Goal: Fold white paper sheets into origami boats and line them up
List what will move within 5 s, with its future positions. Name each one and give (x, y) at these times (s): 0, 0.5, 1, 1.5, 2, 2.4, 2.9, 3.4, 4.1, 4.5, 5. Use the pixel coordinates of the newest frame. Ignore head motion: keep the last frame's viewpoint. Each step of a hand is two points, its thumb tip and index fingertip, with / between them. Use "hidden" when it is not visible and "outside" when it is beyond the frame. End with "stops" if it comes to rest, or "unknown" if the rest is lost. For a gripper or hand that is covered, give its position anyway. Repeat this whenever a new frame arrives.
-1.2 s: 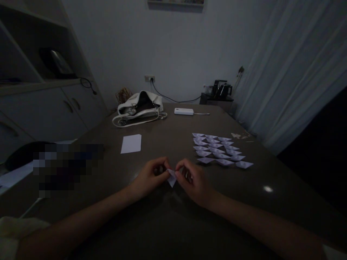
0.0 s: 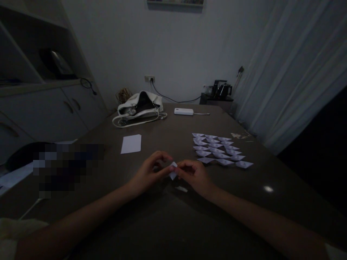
folded white origami paper: (173, 170) (174, 170) (173, 171) (172, 169) (170, 171) (169, 173) (170, 172) (172, 172) (175, 176) (178, 181) (178, 182)
left hand: (173, 167)/(172, 163) (175, 168)/(174, 168) (175, 169)/(171, 170) (173, 166)/(169, 166) (172, 165)/(171, 168) (170, 164)/(166, 168) (172, 164)/(167, 168) (173, 165)/(167, 169) (174, 170)/(170, 175) (176, 177)/(171, 183) (175, 181)/(169, 189)
right hand: (173, 170)/(174, 173) (175, 169)/(177, 166) (175, 170)/(177, 165) (175, 167)/(174, 171) (174, 169)/(176, 175) (173, 171)/(174, 179) (172, 175)/(174, 182) (173, 174)/(176, 183) (171, 180)/(177, 193) (169, 190)/(178, 197) (170, 190)/(179, 199)

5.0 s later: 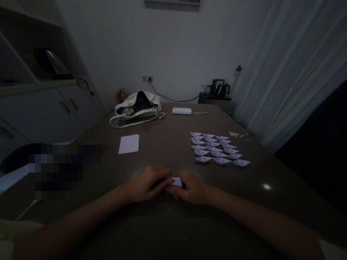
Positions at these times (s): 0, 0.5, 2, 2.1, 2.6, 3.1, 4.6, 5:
folded white origami paper: (175, 182) (173, 176) (172, 174) (172, 174) (173, 185) (174, 186) (173, 169) (172, 166)
left hand: (172, 181)/(166, 189) (169, 175)/(165, 183) (169, 172)/(164, 182) (168, 173)/(165, 182) (171, 181)/(166, 191) (172, 182)/(167, 192) (170, 170)/(167, 173) (169, 168)/(170, 167)
right hand: (167, 190)/(176, 199) (171, 173)/(178, 192) (174, 171)/(180, 191) (173, 171)/(180, 192) (172, 173)/(180, 192) (172, 174)/(179, 193) (175, 166)/(175, 166) (175, 166)/(176, 166)

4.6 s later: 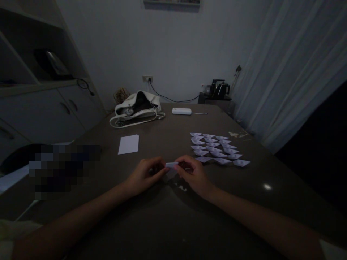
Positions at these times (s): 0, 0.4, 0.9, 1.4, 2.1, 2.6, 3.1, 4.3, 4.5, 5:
left hand: (169, 169)/(166, 173) (169, 168)/(169, 166) (169, 166)/(170, 164) (168, 167)/(167, 165) (168, 167)/(169, 166) (170, 168)/(172, 161) (171, 170)/(174, 164) (173, 174)/(175, 166) stops
right hand: (174, 166)/(174, 166) (174, 166)/(176, 165) (174, 167)/(174, 164) (174, 166)/(175, 164) (174, 169)/(173, 165) (175, 166)/(176, 168) (174, 167)/(177, 171) (175, 167)/(181, 171) stops

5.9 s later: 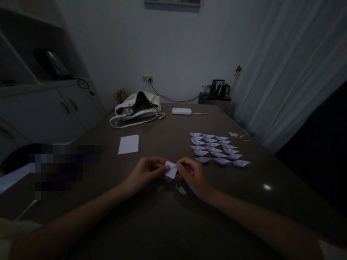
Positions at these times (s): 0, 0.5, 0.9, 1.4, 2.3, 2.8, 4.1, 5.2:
left hand: (171, 169)/(172, 166) (172, 169)/(172, 167) (172, 168)/(172, 166) (172, 168)/(172, 167) (173, 169)/(173, 167) (172, 167)/(172, 174) (172, 169)/(170, 172) (174, 175)/(170, 179)
right hand: (177, 164)/(176, 170) (176, 165)/(176, 171) (177, 163)/(175, 170) (177, 165)/(177, 170) (177, 164)/(177, 170) (176, 164)/(179, 174) (177, 162)/(181, 172) (173, 170)/(176, 179)

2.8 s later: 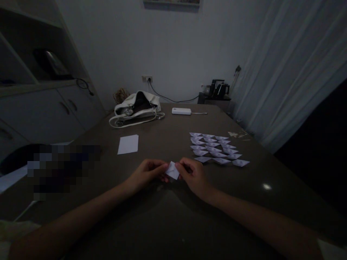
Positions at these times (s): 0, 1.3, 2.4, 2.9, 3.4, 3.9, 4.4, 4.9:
left hand: (171, 167)/(172, 174) (172, 169)/(169, 172) (174, 175)/(169, 179) (172, 171)/(166, 174) (171, 170)/(167, 172) (170, 167)/(166, 170) (169, 167)/(167, 164) (169, 171)/(171, 163)
right hand: (176, 164)/(179, 174) (177, 162)/(181, 172) (172, 170)/(176, 179) (174, 168)/(177, 176) (173, 167)/(174, 173) (169, 174)/(173, 177) (170, 173)/(173, 178) (170, 170)/(172, 175)

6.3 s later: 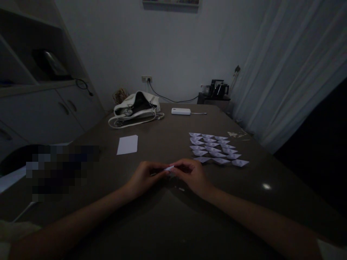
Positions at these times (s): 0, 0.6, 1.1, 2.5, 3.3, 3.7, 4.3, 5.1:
left hand: (170, 173)/(174, 171) (172, 172)/(173, 177) (172, 172)/(174, 176) (172, 172)/(170, 180) (171, 172)/(169, 178) (170, 173)/(168, 177) (169, 170)/(168, 177) (169, 169)/(168, 171)
right hand: (171, 169)/(169, 168) (171, 170)/(169, 169) (170, 169)/(169, 171) (172, 168)/(172, 172) (175, 165)/(175, 168) (176, 164)/(176, 167) stops

